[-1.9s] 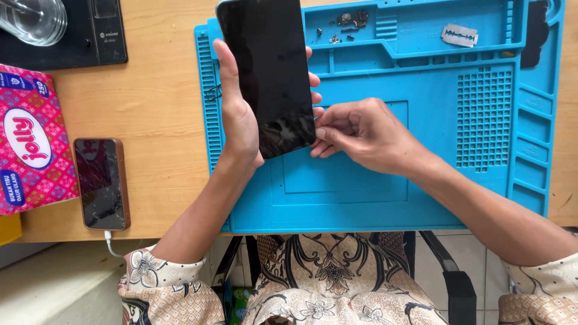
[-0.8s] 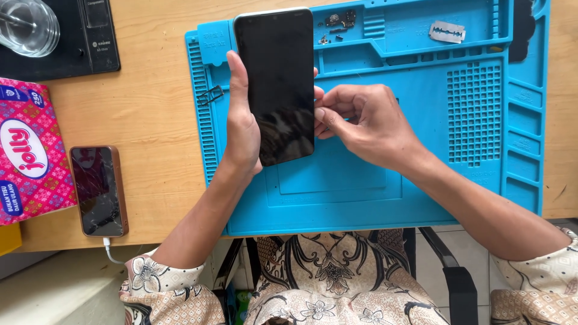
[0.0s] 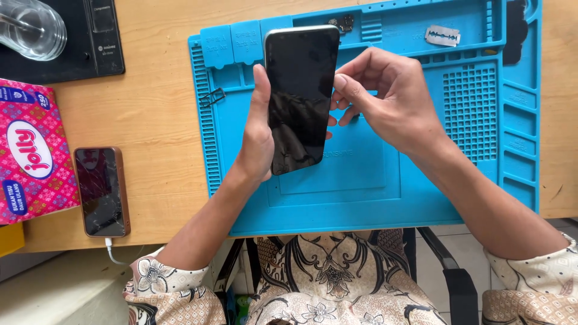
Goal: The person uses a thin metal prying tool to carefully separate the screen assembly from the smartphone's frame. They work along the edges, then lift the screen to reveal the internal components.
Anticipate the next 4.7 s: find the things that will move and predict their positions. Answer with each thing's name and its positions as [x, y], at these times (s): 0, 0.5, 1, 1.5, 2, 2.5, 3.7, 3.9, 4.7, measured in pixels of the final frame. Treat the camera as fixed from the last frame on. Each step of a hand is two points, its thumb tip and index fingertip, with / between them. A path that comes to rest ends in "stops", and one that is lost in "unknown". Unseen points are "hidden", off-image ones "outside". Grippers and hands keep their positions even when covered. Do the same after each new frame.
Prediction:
black-screen smartphone with pale green frame: [299, 97] [259, 82] [261, 81] [281, 68] [296, 75] [293, 77] [321, 104] [267, 66] [301, 84]
left hand: [255, 74]/[333, 80] [221, 78]/[282, 53] [243, 115]/[274, 58] [320, 143]/[263, 26] [323, 154]/[282, 32] [328, 165]/[285, 27] [302, 125]/[336, 73] [297, 119]/[268, 35] [328, 130]/[261, 49]
right hand: [332, 81]/[338, 84] [309, 128]/[301, 84] [302, 164]/[295, 84] [318, 165]/[309, 79] [315, 172]/[317, 96] [316, 182]/[322, 104] [403, 32]/outside [356, 75]/[351, 28] [343, 107]/[343, 59]

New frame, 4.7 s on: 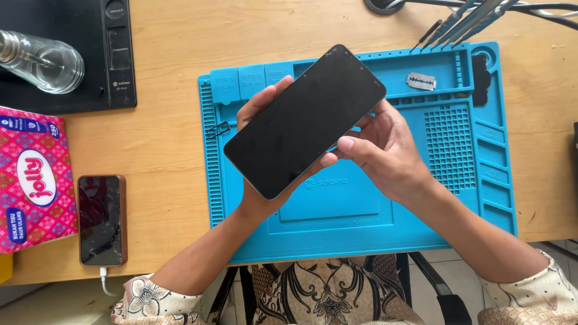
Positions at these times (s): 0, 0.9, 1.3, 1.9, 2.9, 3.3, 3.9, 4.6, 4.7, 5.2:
black-screen smartphone with pale green frame: [304, 121] [305, 127] [312, 136] [310, 139] [294, 157] [299, 167] [300, 172] [313, 139] [302, 127] [216, 150]
left hand: [330, 162]/[272, 93] [335, 155]/[273, 69] [338, 163]/[285, 78] [331, 166]/[293, 81] [300, 185]/[307, 115] [305, 197]/[318, 131] [307, 197]/[310, 133] [270, 181]/[278, 119] [266, 173]/[231, 79] [122, 191]/[201, 114]
right hand: [342, 141]/[340, 100] [327, 141]/[320, 123] [339, 121]/[334, 108] [348, 114]/[336, 102] [332, 150]/[324, 150] [330, 144]/[325, 149] [332, 145]/[317, 137] [375, 111]/[367, 94] [388, 100]/[381, 80] [316, 162]/[307, 143]

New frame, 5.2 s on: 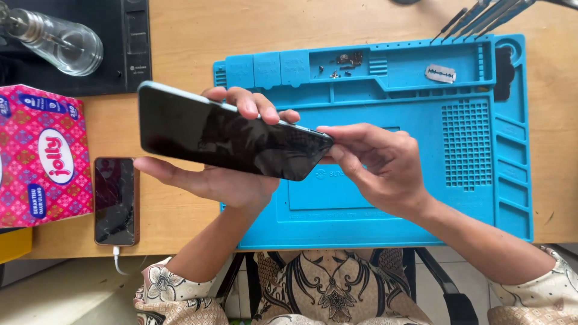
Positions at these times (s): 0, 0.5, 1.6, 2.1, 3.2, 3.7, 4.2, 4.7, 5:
black-screen smartphone with pale green frame: [233, 134] [236, 113] [255, 106] [264, 108] [273, 111] [278, 114] [296, 121] [296, 125] [325, 138]
left hand: [141, 169]/[221, 96] [146, 121]/[255, 86] [186, 79]/[291, 93] [201, 81]/[303, 101] [219, 79]/[309, 105] [227, 82]/[307, 100] [252, 95]/[330, 105] [246, 116]/[320, 89] [306, 187]/[337, 103]
right hand: [331, 151]/[323, 131] [329, 155]/[318, 139] [313, 159]/[302, 159] [312, 160]/[303, 162] [315, 158]/[301, 158] [318, 154]/[308, 159] [331, 136]/[320, 140] [351, 104]/[341, 94] [331, 201]/[359, 99]

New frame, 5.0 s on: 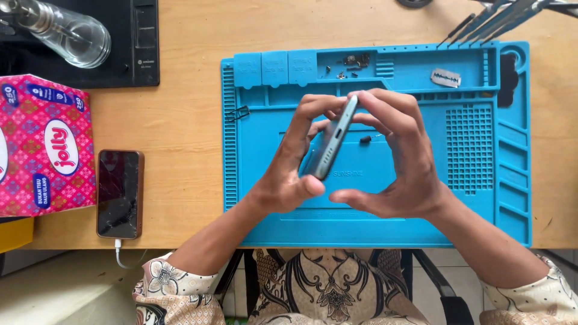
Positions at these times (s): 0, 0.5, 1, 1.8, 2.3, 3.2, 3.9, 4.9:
black-screen smartphone with pale green frame: [332, 138] [348, 152] [355, 142] [343, 143] [342, 149] [317, 110] [360, 158] [370, 214]
left hand: [313, 185]/[345, 104] [361, 202]/[345, 106] [356, 187]/[353, 95] [338, 184]/[352, 97] [319, 192]/[349, 100] [333, 129]/[297, 58] [363, 205]/[346, 111] [366, 243]/[381, 185]
right hand: [335, 201]/[367, 101] [355, 190]/[366, 115] [363, 187]/[369, 116] [347, 180]/[355, 143] [346, 190]/[373, 99] [348, 145]/[350, 115] [383, 205]/[364, 97] [389, 256]/[391, 181]

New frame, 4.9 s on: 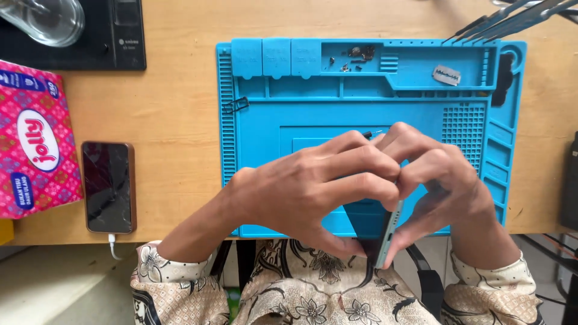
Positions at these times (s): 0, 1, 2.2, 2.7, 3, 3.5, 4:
black-screen smartphone with pale green frame: [379, 226] [363, 169] [329, 182] [339, 183] [343, 198] [323, 159] [333, 165]
left hand: [375, 252]/[394, 204] [385, 190]/[362, 147] [352, 180]/[351, 181] [349, 184]/[347, 184] [336, 194]/[336, 199] [313, 151]/[290, 141] [342, 181]/[331, 150]
right hand: [393, 261]/[400, 196] [391, 174]/[392, 162] [393, 201]/[378, 174] [403, 203]/[384, 173] [378, 178]/[358, 165] [356, 168]/[363, 150] [340, 207]/[353, 138]

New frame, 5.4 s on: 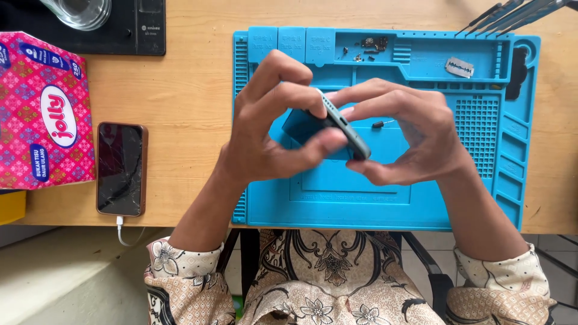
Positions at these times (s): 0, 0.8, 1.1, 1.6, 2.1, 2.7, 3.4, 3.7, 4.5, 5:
black-screen smartphone with pale green frame: [330, 128] [334, 126] [325, 122] [325, 125] [317, 124] [347, 114] [336, 155] [346, 156] stops
small pin tool with black grip: [378, 125] [378, 125] [378, 125] [378, 125] [378, 125] [378, 125] [378, 125] [378, 125] [466, 33] [454, 32]
left hand: [341, 133]/[322, 110] [367, 156]/[323, 129] [351, 128]/[308, 133] [341, 125]/[302, 136] [316, 104]/[284, 116] [318, 84]/[311, 88] [342, 111]/[332, 107] [341, 121]/[333, 119] [335, 153]/[333, 134] [336, 151]/[337, 127]
right hand: [348, 166]/[347, 118] [379, 134]/[380, 133] [379, 119]/[371, 117] [381, 117]/[369, 115] [337, 151]/[346, 89] [347, 165]/[355, 72] [353, 188]/[330, 125] [404, 104]/[399, 99] [464, 26]/[475, 22] [453, 27]/[459, 24]

